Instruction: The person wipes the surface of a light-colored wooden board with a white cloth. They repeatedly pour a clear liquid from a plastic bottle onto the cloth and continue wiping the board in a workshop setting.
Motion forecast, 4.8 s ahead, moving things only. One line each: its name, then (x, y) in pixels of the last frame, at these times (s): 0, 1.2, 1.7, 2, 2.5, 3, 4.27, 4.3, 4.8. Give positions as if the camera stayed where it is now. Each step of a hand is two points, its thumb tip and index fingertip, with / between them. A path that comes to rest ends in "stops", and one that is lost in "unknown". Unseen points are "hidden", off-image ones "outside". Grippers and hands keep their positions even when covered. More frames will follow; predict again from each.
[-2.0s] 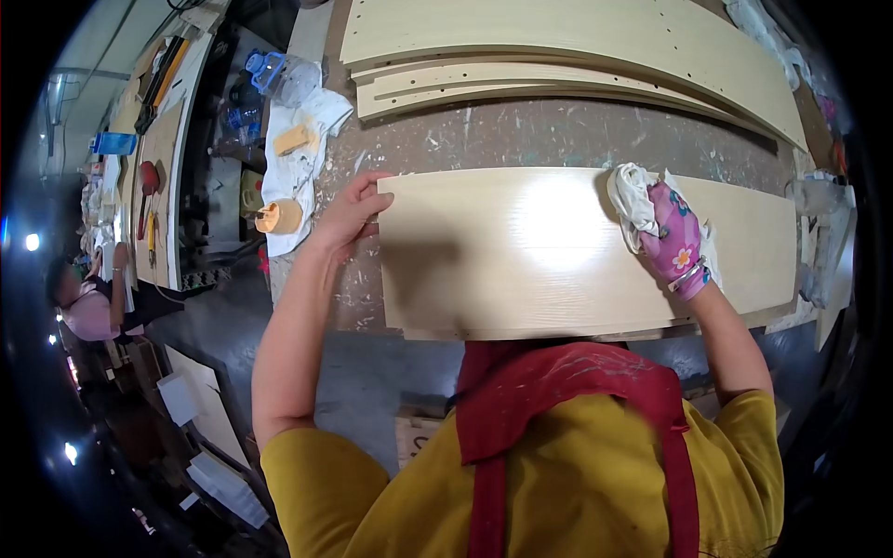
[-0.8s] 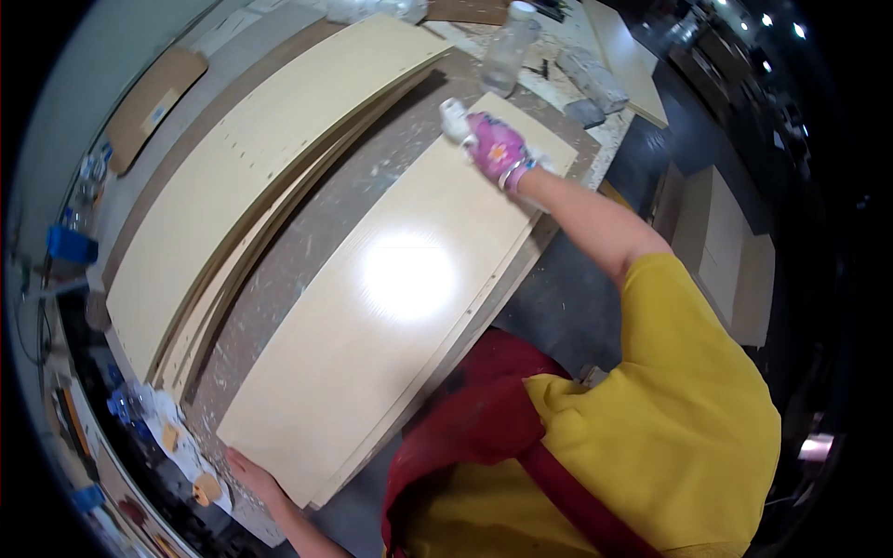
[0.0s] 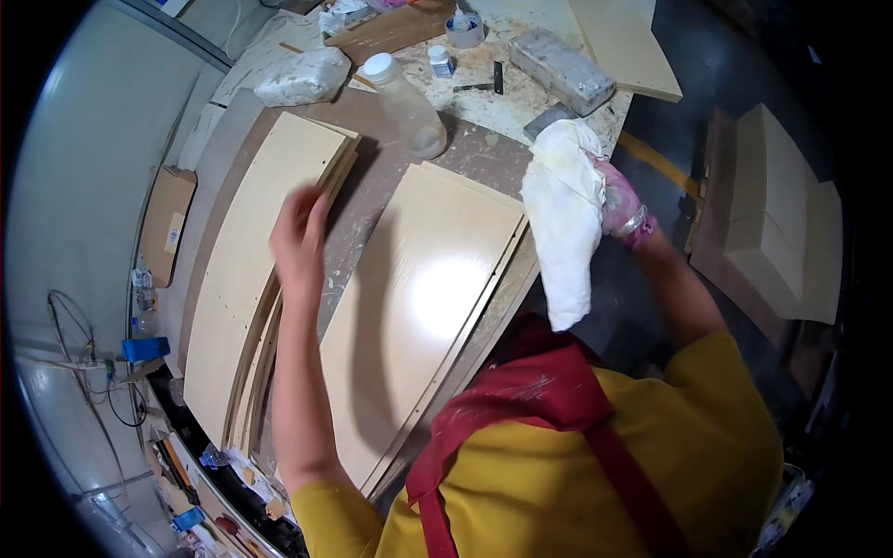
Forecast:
white cloth: (564, 209) (514, 208) (509, 203) (555, 148) (484, 204) (438, 215) (429, 174) (415, 191) (293, 469)
clear plastic bottle with white cap: (407, 109) (389, 141) (427, 145) (400, 86) (385, 112) stops
left hand: (321, 199)/(316, 186) (378, 146)/(415, 118) (413, 157)/(435, 119) (418, 100)/(388, 77) (362, 291)/(341, 267) (365, 310)/(343, 293) (288, 449)/(274, 451) (283, 476)/(273, 480) (312, 497)/(305, 490)
right hand: (583, 152)/(552, 148) (532, 181)/(507, 177) (529, 167)/(503, 166) (575, 153)/(568, 127) (494, 216)/(480, 201) (420, 251)/(401, 236) (439, 177)/(419, 160) (427, 192)/(406, 176) (300, 495)/(297, 492)

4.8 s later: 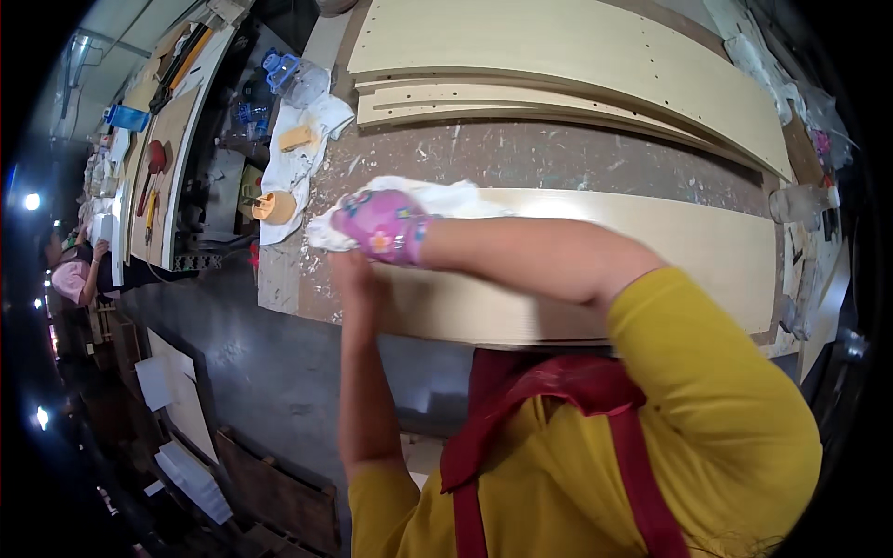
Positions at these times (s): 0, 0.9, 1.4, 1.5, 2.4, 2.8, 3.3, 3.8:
white cloth: (398, 198) (677, 304) (765, 353) (758, 352) (752, 282) (754, 352) (781, 344) (771, 336)
light wooden board: (572, 272) (572, 272) (617, 207) (618, 206) (605, 168) (617, 238) (586, 250) (586, 250)
left hand: (352, 245)/(348, 227) (610, 195)/(584, 182) (646, 206)/(623, 183) (644, 204)/(621, 180) (643, 136)/(612, 132) (644, 331)/(653, 326) (605, 290)/(617, 240) (647, 225)/(649, 187)
right hand: (358, 230)/(354, 221) (637, 321)/(640, 292) (775, 343)/(779, 331) (769, 337)/(772, 325) (750, 297)/(754, 280) (771, 338)/(774, 329) (789, 336)/(795, 327) (780, 321)/(784, 315)

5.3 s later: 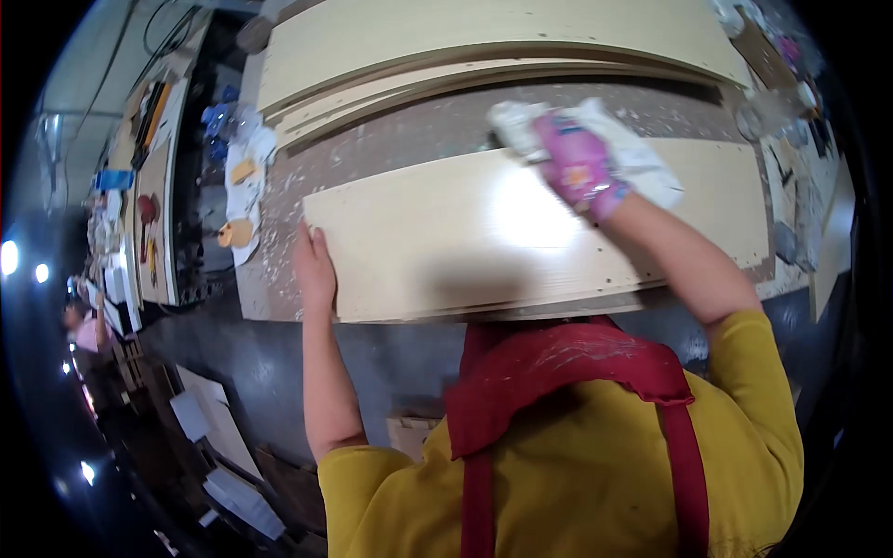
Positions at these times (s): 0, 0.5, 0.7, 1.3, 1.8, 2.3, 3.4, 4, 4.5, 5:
white cloth: (579, 128) (366, 165) (382, 195) (690, 184) (660, 212) (685, 318) (735, 195) (741, 212) (771, 245) (768, 213)
light wooden board: (509, 21) (509, 21) (509, 21) (511, 12) (535, 57) (563, 187) (550, 197) stops
left hand: (318, 232)/(305, 219) (316, 232)/(320, 216) (326, 229)/(330, 213) (506, 73)/(509, 10) (466, 104)/(497, 82) (539, 275)/(573, 254) (551, 175)/(548, 131) (548, 179)/(544, 134) (545, 173)/(542, 130) (547, 170)/(545, 128)
right hand: (547, 148)/(537, 130) (338, 209)/(326, 193) (358, 248)/(345, 237) (680, 192)/(691, 174) (683, 127)/(663, 118) (718, 246)/(708, 235) (696, 159)/(695, 151) (703, 174)/(705, 166) (751, 239)/(755, 230) (757, 220)/(762, 211)

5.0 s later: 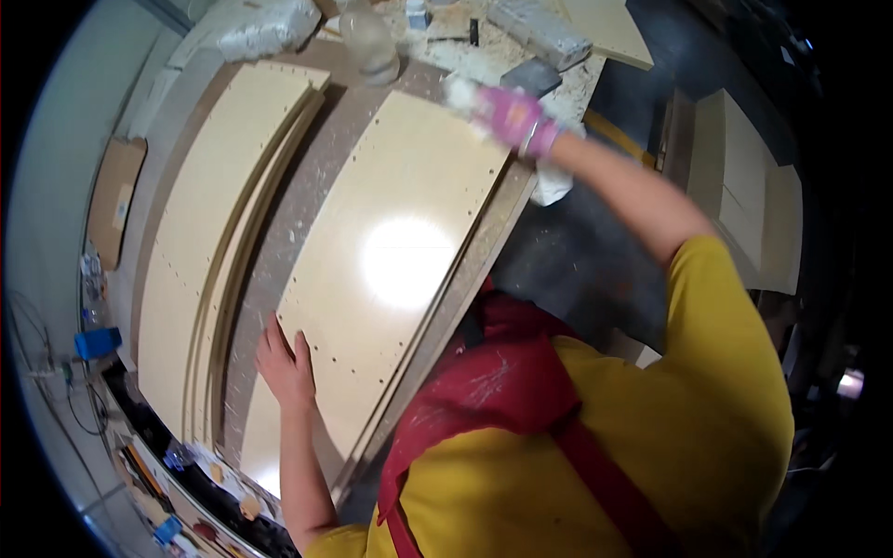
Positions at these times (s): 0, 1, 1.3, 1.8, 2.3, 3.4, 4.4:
white cloth: (472, 100) (343, 435) (339, 423) (311, 473) (303, 274) (292, 497) (328, 297)
left hand: (300, 337)/(272, 316) (249, 436)/(244, 432) (248, 454)/(244, 448) (250, 447)/(245, 441) (284, 450)/(269, 441) (330, 455)/(322, 430) (364, 449)/(336, 428)
right hand: (469, 123)/(468, 105) (380, 457)/(361, 456) (370, 437)/(347, 437) (340, 495)/(335, 493) (322, 285)/(304, 266) (311, 508)/(309, 509) (332, 366)/(310, 360)

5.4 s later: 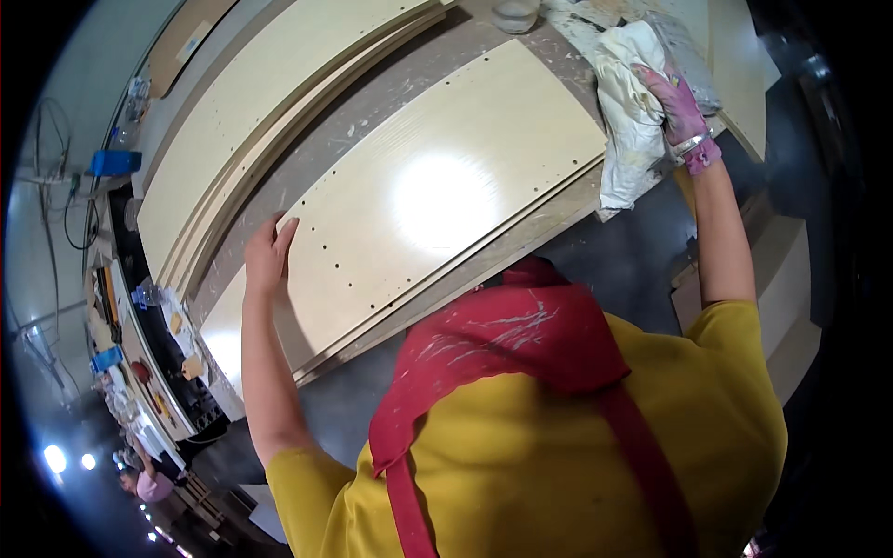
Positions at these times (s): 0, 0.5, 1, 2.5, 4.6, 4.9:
white cloth: (628, 114) (508, 204) (533, 187) (666, 109) (624, 104) (646, 94)
clear plastic bottle with white cap: (515, 13) (515, 13) (515, 13) (515, 13) (550, 27) outside
left hand: (293, 223)/(281, 217) (329, 194)/(319, 181) (338, 186)/(327, 172) (447, 49)/(438, 36) (530, 31)/(580, 19) outside
right hand: (637, 68)/(627, 61) (495, 231)/(488, 200) (517, 218)/(527, 188) (705, 100)/(690, 74) (659, 95)/(628, 69) (704, 104)/(680, 76)

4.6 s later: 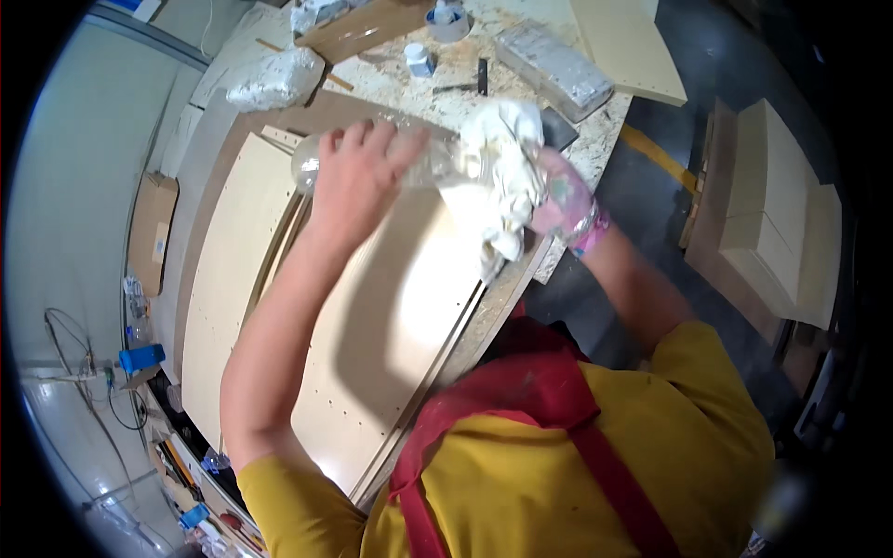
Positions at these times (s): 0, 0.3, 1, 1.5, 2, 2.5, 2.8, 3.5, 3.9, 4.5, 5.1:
white cloth: (502, 174) (521, 145) (603, 189) (468, 283) (475, 249) (456, 251) (396, 386) (391, 393) (375, 453) (342, 510) (423, 387)
clear plastic bottle with white cap: (391, 162) (369, 89) (348, 142) stops
left hand: (383, 169)/(415, 128) (384, 107)/(360, 68) (335, 297)/(310, 265) (325, 370)/(303, 348) (324, 368)/(303, 346) (325, 365)/(304, 344) (320, 375)/(298, 354) (279, 458)/(272, 448) (284, 464)/(273, 453) stops
right hand: (532, 140)/(489, 137) (581, 115)/(544, 101) (644, 176)/(629, 153) (467, 312)/(458, 286) (480, 280)/(479, 261) (466, 279)/(464, 258) (418, 392)/(403, 376) (405, 409)/(397, 394) (394, 462)/(374, 457) (341, 513)/(345, 504) (435, 392)/(421, 386)

